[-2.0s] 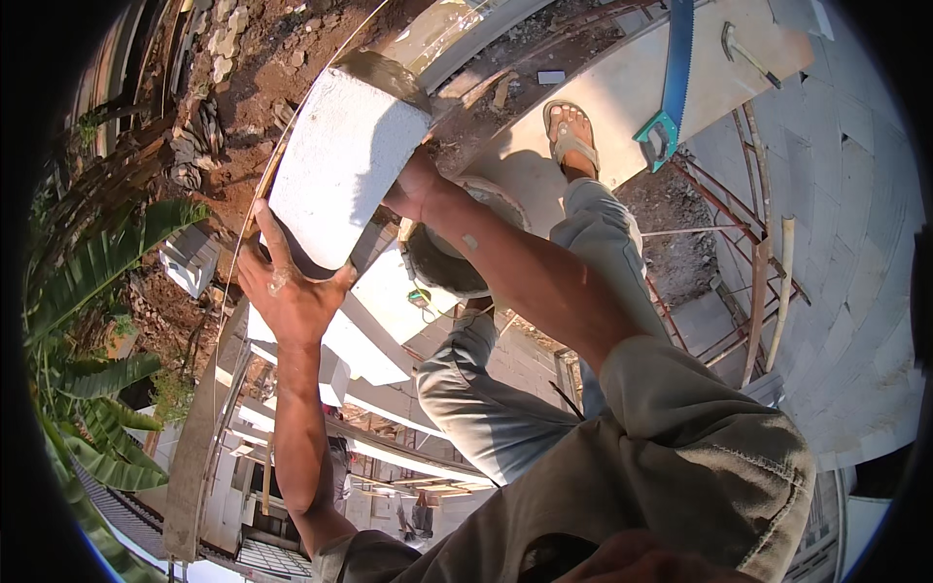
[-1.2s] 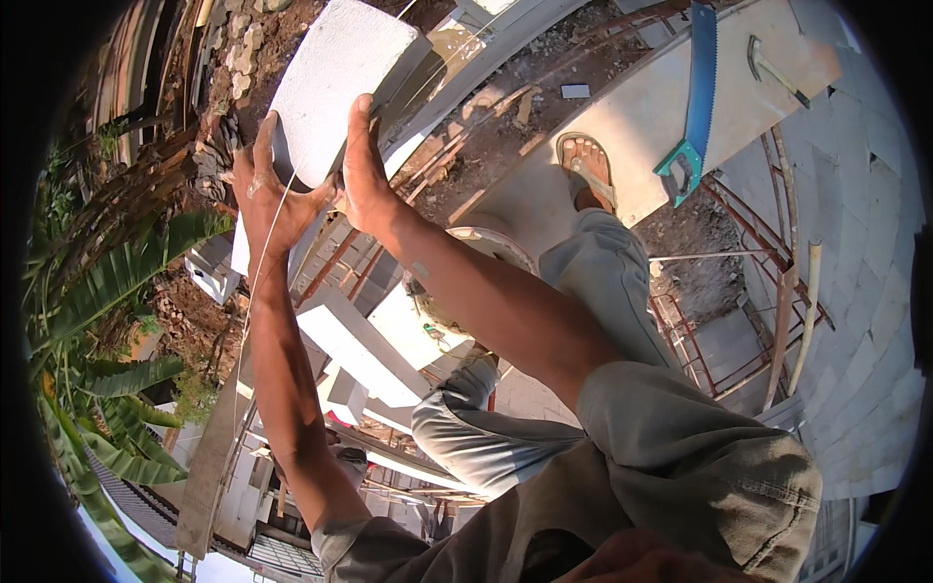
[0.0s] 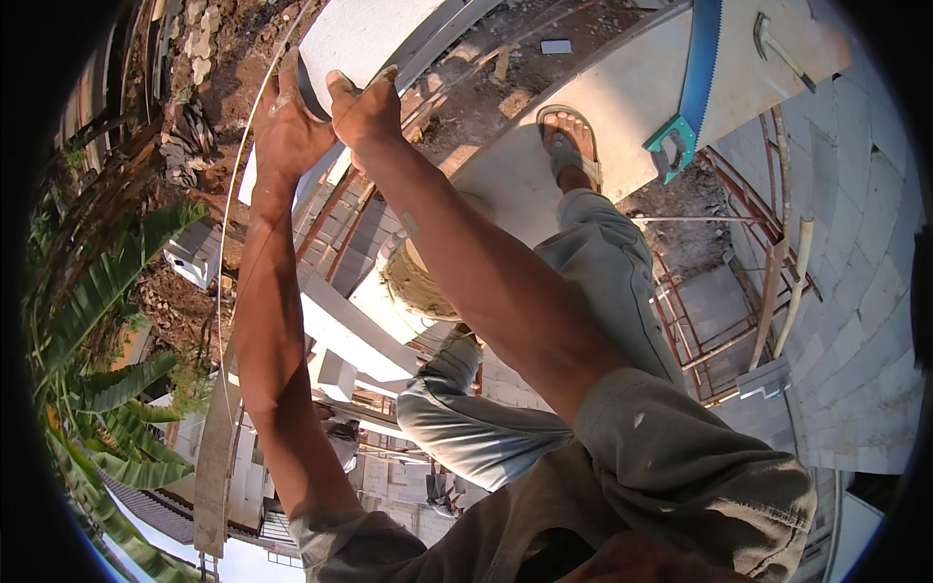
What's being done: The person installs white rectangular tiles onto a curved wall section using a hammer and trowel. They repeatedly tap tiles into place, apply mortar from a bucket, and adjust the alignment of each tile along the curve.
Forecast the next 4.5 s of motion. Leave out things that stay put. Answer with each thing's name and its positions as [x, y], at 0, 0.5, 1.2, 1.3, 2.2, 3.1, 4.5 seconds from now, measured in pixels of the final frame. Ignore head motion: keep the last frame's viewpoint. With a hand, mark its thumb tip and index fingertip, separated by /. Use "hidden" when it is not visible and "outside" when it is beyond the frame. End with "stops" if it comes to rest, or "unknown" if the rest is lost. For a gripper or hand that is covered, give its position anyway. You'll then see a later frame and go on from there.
white concrete block: [364, 32] [360, 41] [345, 96] [343, 103] [359, 62] [355, 77] [333, 71]
left hand: [343, 95]/[289, 45] [339, 100]/[290, 52] [351, 104]/[299, 47] [350, 106]/[298, 49] [352, 110]/[290, 53] [270, 146]/[235, 189] [293, 17]/[291, 28]
right hand: [331, 77]/[361, 83] [326, 79]/[360, 88] [439, 107]/[444, 93] [440, 94]/[444, 82] [534, 70]/[535, 60] [615, 98]/[610, 81] [783, 46]/[791, 47]

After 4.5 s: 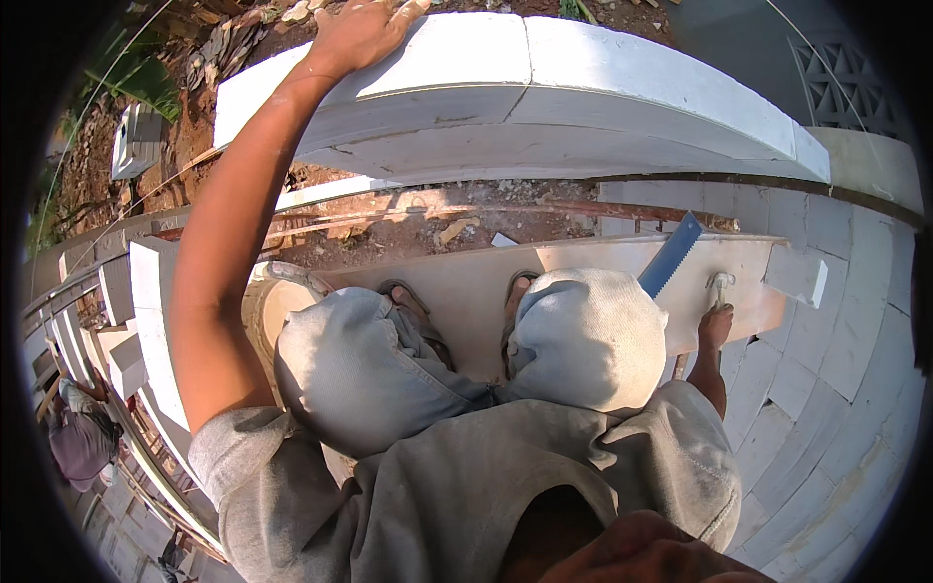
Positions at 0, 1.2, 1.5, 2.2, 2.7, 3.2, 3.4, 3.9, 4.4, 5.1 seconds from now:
white concrete block: [376, 76] [367, 80] [362, 79] [362, 80] [363, 80] [365, 90] [356, 85] [380, 81] [359, 90] [336, 81]
claw hammer: [719, 300] [577, 52] [572, 46] [571, 52] [601, 44] [576, 60] [588, 55] [575, 49] [417, 27] [308, 32]
left hand: [417, 4]/[398, 16] [436, 3]/[409, 29] [435, 5]/[407, 31] [435, 3]/[409, 25] [435, 1]/[408, 30] [434, 3]/[413, 26] outside/[405, 22] [242, 50]/[233, 39] [249, 78]/[218, 87] [233, 85]/[238, 96]
right hand: [715, 305]/[722, 308] [592, 75]/[593, 38] [587, 66]/[588, 33] [581, 83]/[582, 48] [591, 75]/[597, 34] [593, 90]/[595, 67] [585, 75]/[592, 52] [580, 74]/[581, 38] [449, 58]/[444, 26] [345, 45]/[310, 20]

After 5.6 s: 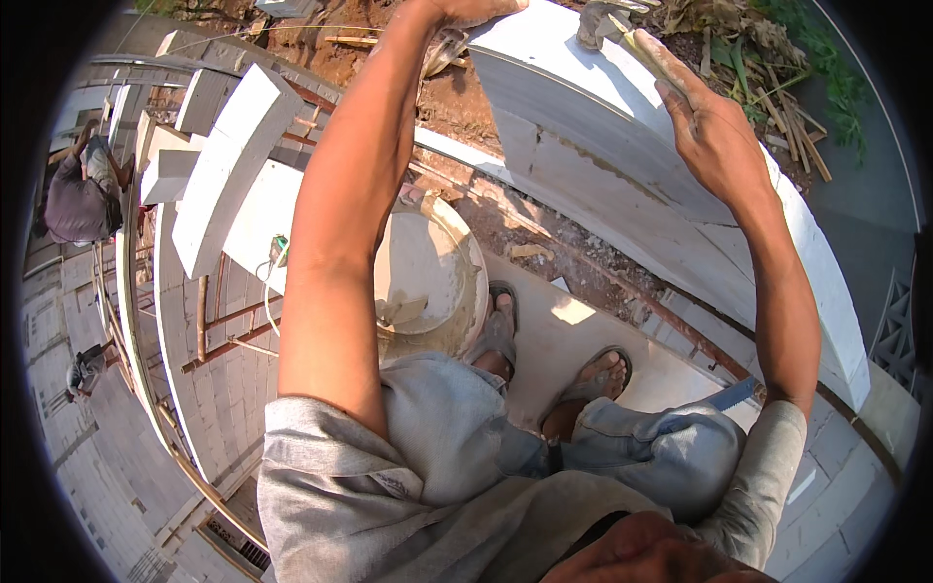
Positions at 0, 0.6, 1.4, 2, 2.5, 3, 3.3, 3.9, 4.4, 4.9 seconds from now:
white concrete block: [595, 85] [590, 86] [629, 109] stops
claw hammer: [643, 55] [662, 73] [792, 239] [807, 235] [799, 232] [810, 237] [800, 222] [794, 209] [781, 234] [784, 243]
left hand: [511, 12]/[494, 16] [486, 11]/[471, 17] [731, 101]/[687, 100] [732, 103]/[693, 99] [731, 101]/[688, 95] [732, 106]/[689, 95] [731, 105]/[689, 92] [730, 106]/[691, 98] stops
right hand: [665, 93]/[646, 43] [681, 112]/[665, 67] [794, 267]/[811, 232] [798, 264]/[811, 236] [786, 261]/[799, 230] [798, 259]/[814, 230] [790, 243]/[808, 211] [783, 240]/[794, 213] [777, 265]/[796, 228] [775, 270]/[793, 236]

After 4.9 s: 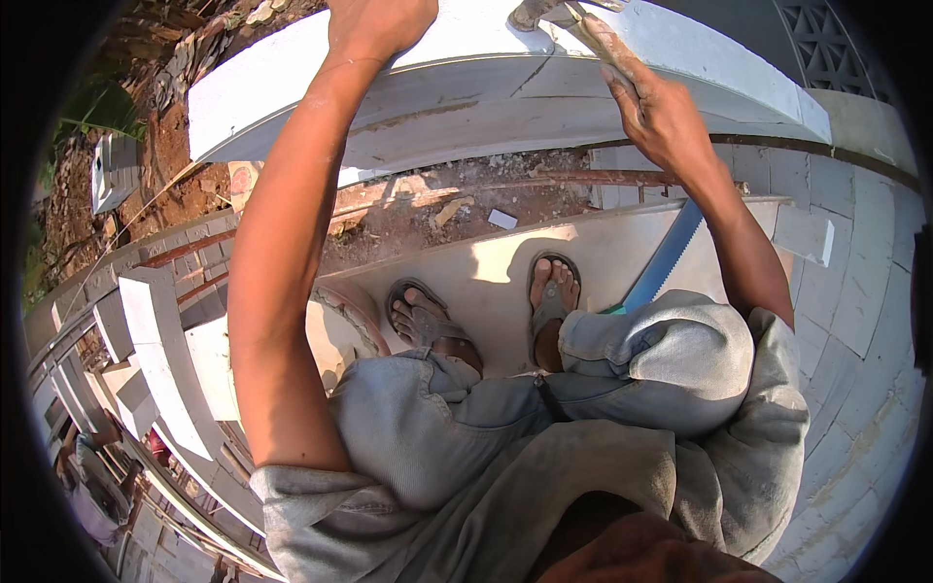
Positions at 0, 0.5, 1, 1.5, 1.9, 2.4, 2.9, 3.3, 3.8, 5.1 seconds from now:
white concrete block: [367, 66] [362, 60] [362, 60] [362, 60] [362, 60] [362, 60] [362, 60] [352, 59] [355, 74] [383, 91]
claw hammer: [598, 44] [678, 75] [708, 77] outside [534, 5] [656, 39] [578, 24] [509, 9] outside [143, 37]
left hand: outside/[408, 1] [481, 3]/outside [534, 74]/[504, 15] [407, 67]/outside [398, 65]/outside [326, 35]/[320, 33] [114, 178]/[123, 185] [198, 140]/[211, 146] [220, 129]/[229, 126] [414, 70]/[365, 41]
right hand: [612, 77]/[602, 30] [674, 75]/[676, 38] [700, 85]/[705, 48] [597, 31]/outside [561, 37]/outside [657, 46]/[652, 10] [598, 54]/[576, 13] [518, 32]/outside [405, 18]/outside [144, 22]/[146, 20]

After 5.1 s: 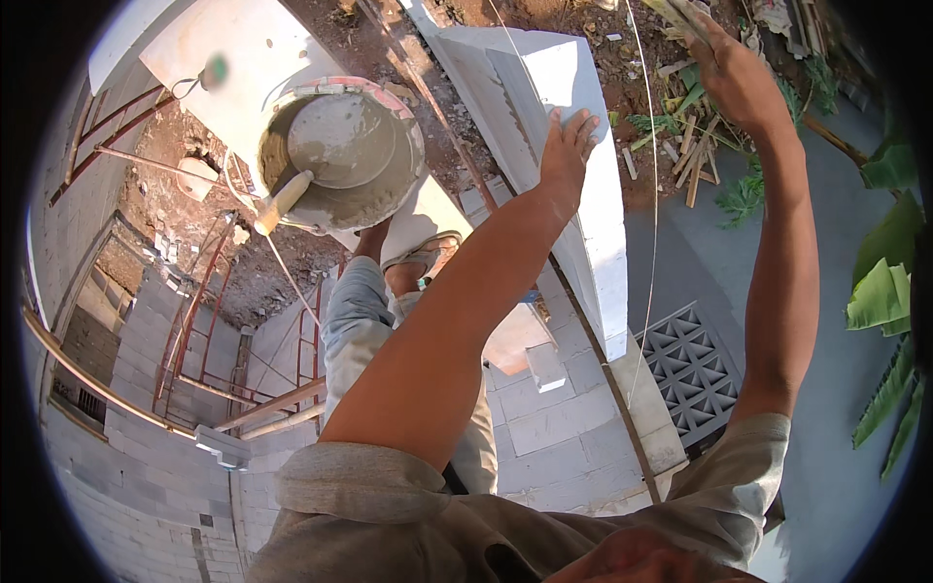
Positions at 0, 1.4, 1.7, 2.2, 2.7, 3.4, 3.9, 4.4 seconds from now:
white concrete block: [542, 90] [575, 97] [557, 89] [542, 82] [545, 84] [551, 85] [544, 85] [541, 88]
claw hammer: [685, 22] [629, 14] [652, 72] [629, 88] [612, 72] [608, 73] [598, 120] [627, 132]
left hand: [574, 174]/[593, 136] [575, 185]/[601, 142] [565, 184]/[595, 143] [556, 182]/[589, 144] unknown
right hand: [700, 48]/[702, 22] [621, 34]/[627, 20] [649, 72]/[651, 64] [632, 89]/[633, 82] [612, 86]/[620, 91] [613, 84]/[615, 75] [601, 129]/[616, 120] [614, 142]/[622, 145]

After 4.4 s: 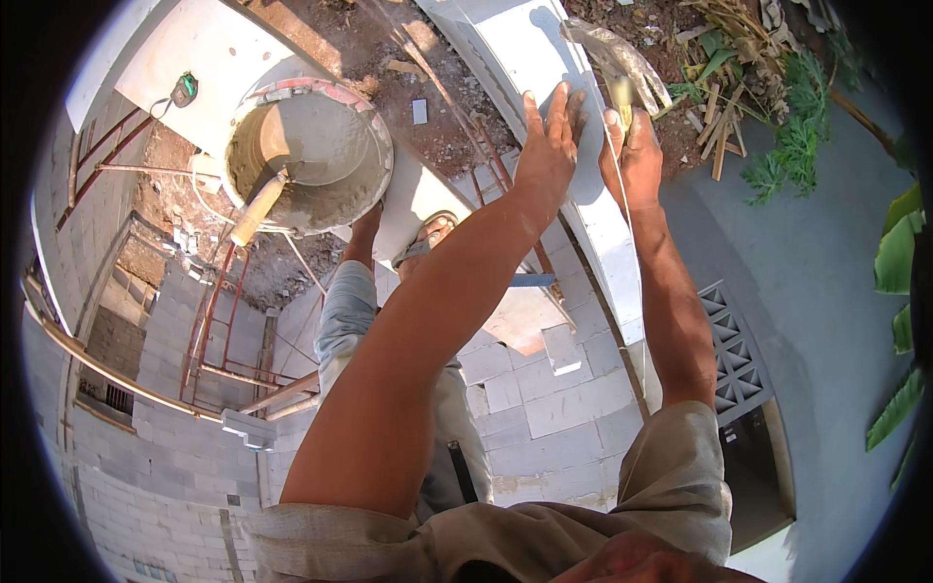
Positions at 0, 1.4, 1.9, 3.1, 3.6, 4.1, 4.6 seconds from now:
white concrete block: [528, 58] [533, 68] [533, 66] [570, 133] stops
claw hammer: [622, 102] [598, 85] [596, 95] [591, 255] [557, 233] [579, 258] [561, 233]
left hand: [561, 186]/[569, 129] [447, 29]/[468, 13] [457, 27]/[464, 15] [521, 169]/[563, 124] unknown
right hand: [606, 115]/[618, 118] [591, 107]/[609, 105] [585, 116]/[603, 117] [573, 263]/[569, 263] [541, 242]/[545, 244] [563, 256]/[561, 253] [550, 235]/[552, 237]

